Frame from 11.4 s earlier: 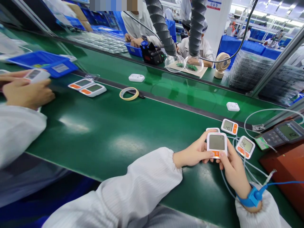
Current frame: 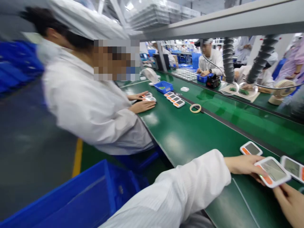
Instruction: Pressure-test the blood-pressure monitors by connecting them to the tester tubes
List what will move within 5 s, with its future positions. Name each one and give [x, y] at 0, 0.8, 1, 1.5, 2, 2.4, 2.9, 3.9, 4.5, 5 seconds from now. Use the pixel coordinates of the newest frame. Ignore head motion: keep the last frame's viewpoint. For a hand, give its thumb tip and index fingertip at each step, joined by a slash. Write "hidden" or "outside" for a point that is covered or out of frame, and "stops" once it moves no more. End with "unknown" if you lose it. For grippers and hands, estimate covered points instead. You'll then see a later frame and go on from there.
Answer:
white and orange blood-pressure monitor: [251, 150] [251, 150] [251, 150] [251, 150] [251, 150] [251, 150] [251, 150] [251, 150] [250, 140] [261, 133]
white and orange blood-pressure monitor: [272, 171] [239, 138] [238, 138] [238, 138] [238, 138] [238, 138] [238, 138] [238, 138] [238, 138] [267, 125]
white and orange blood-pressure monitor: [293, 168] [293, 168] [293, 168] [293, 168] [293, 168] [288, 161] [281, 171] [218, 119] [226, 122] [226, 122]
white and orange blood-pressure monitor: hidden outside [302, 186] [280, 179] [250, 133] [233, 129] [234, 132] [234, 132] [233, 128] [236, 131]
left hand: [271, 183]/[275, 171] [243, 138]/[243, 136] [273, 174]/[273, 166] [281, 179]/[278, 177] [251, 141]/[248, 135] [231, 129]/[230, 131] [275, 170]/[275, 166] [220, 119]/[218, 113] [246, 142]/[239, 127] [244, 143]/[237, 127]
right hand: [268, 186]/[267, 190] [303, 199]/outside [287, 189]/[302, 171] [286, 184]/[275, 177] [277, 180]/[272, 172] [287, 170]/[294, 157] [277, 177]/[283, 161] [275, 178]/[276, 170] [247, 146]/[251, 137] [270, 130]/[272, 126]

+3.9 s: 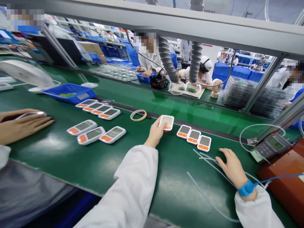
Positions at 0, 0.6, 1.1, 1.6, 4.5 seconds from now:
white and orange blood-pressure monitor: [204, 143] [197, 133] [180, 117] [151, 90] [151, 90]
white and orange blood-pressure monitor: [194, 137] [194, 137] [208, 116] [148, 87] [148, 87]
white and orange blood-pressure monitor: [166, 123] [174, 125] [173, 125] [177, 120] [127, 87]
white and orange blood-pressure monitor: [184, 132] [181, 128] [183, 130] [187, 126] [134, 88]
left hand: [168, 123]/[167, 116] [196, 137]/[190, 125] [195, 138]/[188, 126] [191, 135]/[189, 123] [168, 186]/[175, 180]
right hand: [218, 157]/[219, 150] [198, 140]/[200, 131] [213, 120]/[214, 117] [204, 149]/[203, 139] unknown

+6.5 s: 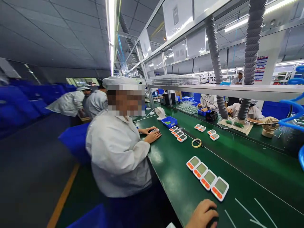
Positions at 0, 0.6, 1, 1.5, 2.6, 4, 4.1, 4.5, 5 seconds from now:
white and orange blood-pressure monitor: [220, 188] [220, 188] [220, 188] [220, 188] [220, 188] [257, 195] [257, 195] [257, 196] [258, 198]
branched translucent tester tubes: [252, 214] [252, 214] [252, 214] [252, 214] [252, 214] outside outside stops
left hand: [215, 223]/[220, 215] [212, 193]/[213, 178] [214, 206]/[218, 189] [207, 195]/[207, 179] [195, 175]/[192, 164] [263, 192]/[261, 184] [262, 191]/[261, 184] [262, 190]/[261, 184] [261, 189]/[262, 186]

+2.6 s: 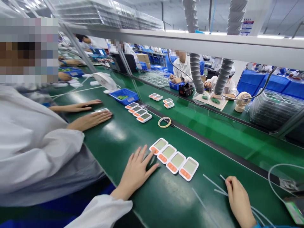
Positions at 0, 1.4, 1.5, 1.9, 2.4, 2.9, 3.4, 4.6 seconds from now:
white and orange blood-pressure monitor: [189, 168] [222, 171] [222, 172] [222, 173] [222, 174] [222, 174] [227, 180] [225, 170]
branched translucent tester tubes: [219, 190] [236, 217] [232, 212] stops
left hand: [157, 164]/[155, 151] [229, 170]/[228, 160] [229, 170]/[228, 161] [229, 170]/[228, 161] [228, 168]/[229, 163] [228, 168]/[229, 162] [230, 177]/[231, 169] [229, 168]/[223, 155]
right hand: [227, 182]/[227, 186] [246, 194]/[234, 183] [247, 191]/[233, 174] [241, 177]/[232, 167] [232, 174]/[230, 174] [231, 173]/[231, 176] unknown

